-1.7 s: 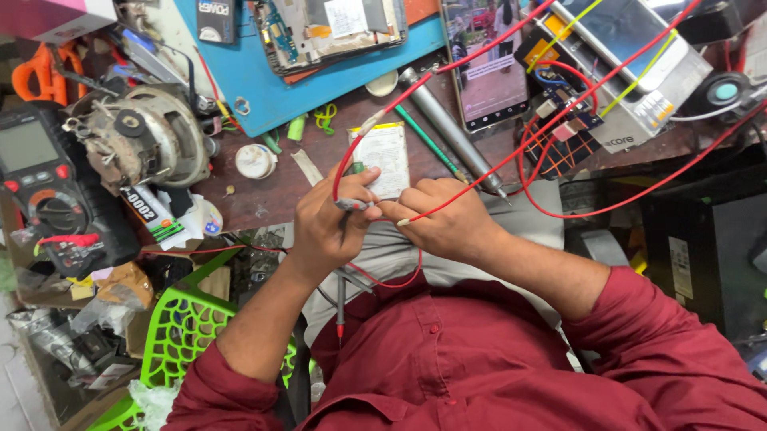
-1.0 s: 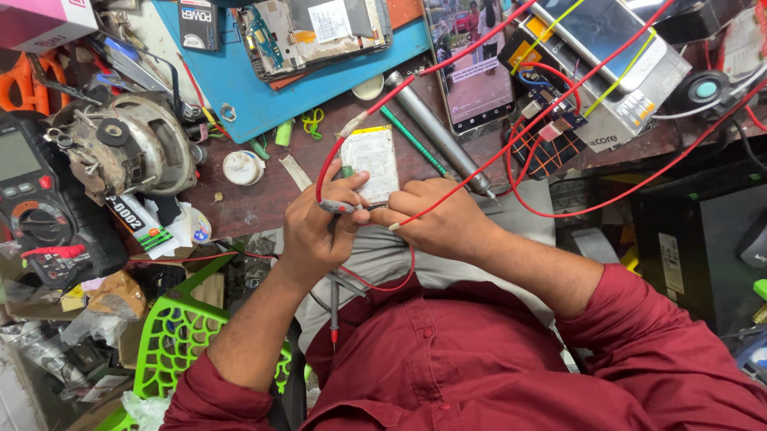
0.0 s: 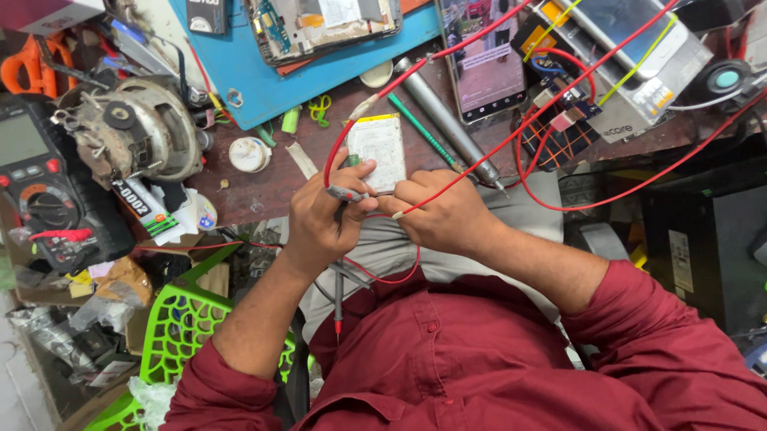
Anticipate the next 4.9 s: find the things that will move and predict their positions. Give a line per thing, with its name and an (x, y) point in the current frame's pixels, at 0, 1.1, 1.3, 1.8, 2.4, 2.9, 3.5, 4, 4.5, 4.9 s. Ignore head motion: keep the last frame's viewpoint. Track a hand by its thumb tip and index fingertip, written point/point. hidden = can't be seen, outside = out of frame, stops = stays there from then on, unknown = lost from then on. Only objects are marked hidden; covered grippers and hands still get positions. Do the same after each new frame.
white-taped probe with thin red lead: (398, 215) (408, 212) (407, 214) (408, 214) (408, 211) (411, 208) (407, 216) (403, 216) (408, 220) (420, 214)

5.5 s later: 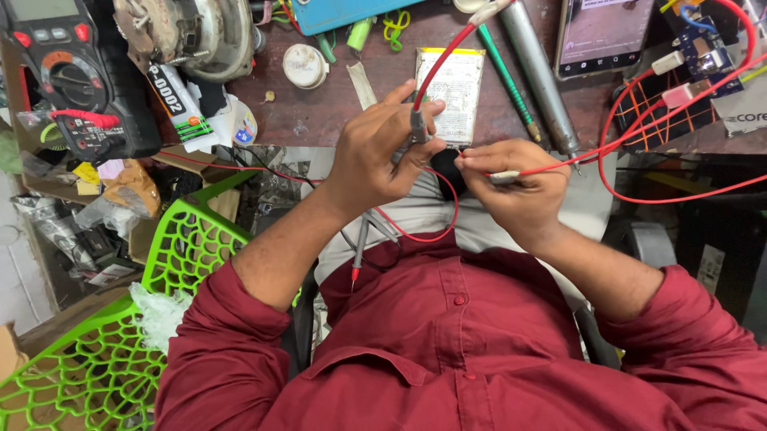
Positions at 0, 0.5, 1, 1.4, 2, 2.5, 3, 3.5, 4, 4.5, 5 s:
gray-taped probe with thick red lead: (417, 127) (421, 127) (422, 127) (423, 126) (422, 125) (416, 131) (404, 142) (402, 142) (390, 149) (393, 150) (397, 147)
white-taped probe with thin red lead: (502, 176) (497, 174) (494, 180) (493, 180) (485, 173) (477, 169) (469, 168) (465, 168) (454, 172) (458, 171) (464, 169)
left hand: (442, 143)/(440, 108) (444, 145)/(443, 110) (445, 146)/(441, 111) (445, 146)/(442, 108) (445, 143)/(442, 109) (441, 145)/(438, 112) (436, 149)/(421, 138) (436, 149)/(421, 138) (430, 152)/(412, 145) (430, 153)/(414, 144) (433, 151)/(418, 140)
right hand: (463, 164)/(471, 161) (457, 160)/(471, 159) (460, 166)/(464, 153) (456, 164)/(466, 157) (458, 156)/(462, 153) (457, 162)/(460, 155) (449, 160)/(461, 166) (445, 160)/(461, 171) (435, 164)/(450, 164) (439, 165)/(451, 169) (443, 163)/(461, 175)

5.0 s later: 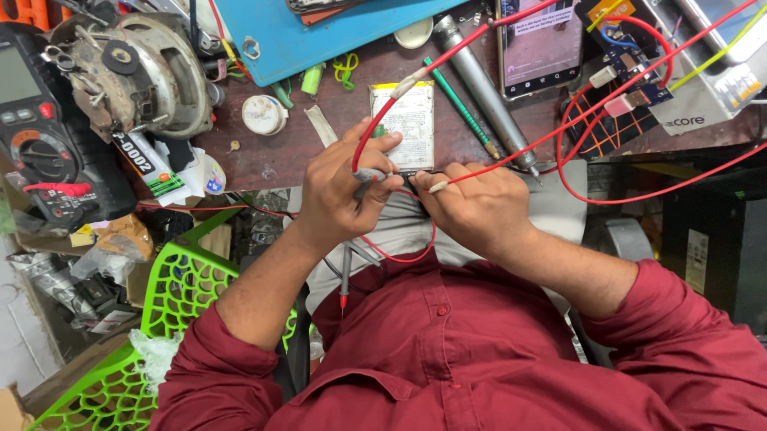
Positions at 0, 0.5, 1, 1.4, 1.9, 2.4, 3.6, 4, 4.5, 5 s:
gray-taped probe with thick red lead: (368, 175) (369, 176) (362, 175) (360, 174) (360, 176) (368, 173) (375, 168) (374, 169) (371, 169) (381, 166)
white-taped probe with thin red lead: (437, 187) (439, 187) (433, 187) (431, 186) (432, 186) (436, 185) (460, 185) (549, 76) (455, 175) (461, 197)
right hand: (417, 183)/(435, 192) (416, 180)/(440, 195) (414, 179)/(439, 196) (413, 180)/(435, 194) (413, 179)/(436, 196) (416, 177)/(437, 194) (419, 183)/(434, 183) (488, 93)/(508, 88) (416, 185)/(432, 180) (425, 200)/(430, 194)

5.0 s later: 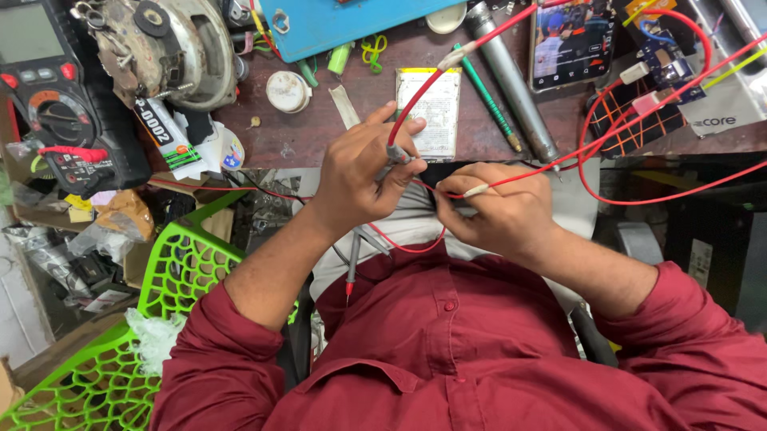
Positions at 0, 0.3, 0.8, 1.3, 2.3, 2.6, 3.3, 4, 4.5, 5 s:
white-taped probe with thin red lead: (475, 190) (478, 180) (466, 173) (450, 170) stops
right hand: (438, 192)/(444, 186) (448, 177)/(449, 169) (444, 169)/(448, 169) (432, 171)/(445, 179) (435, 167)/(455, 186) stops

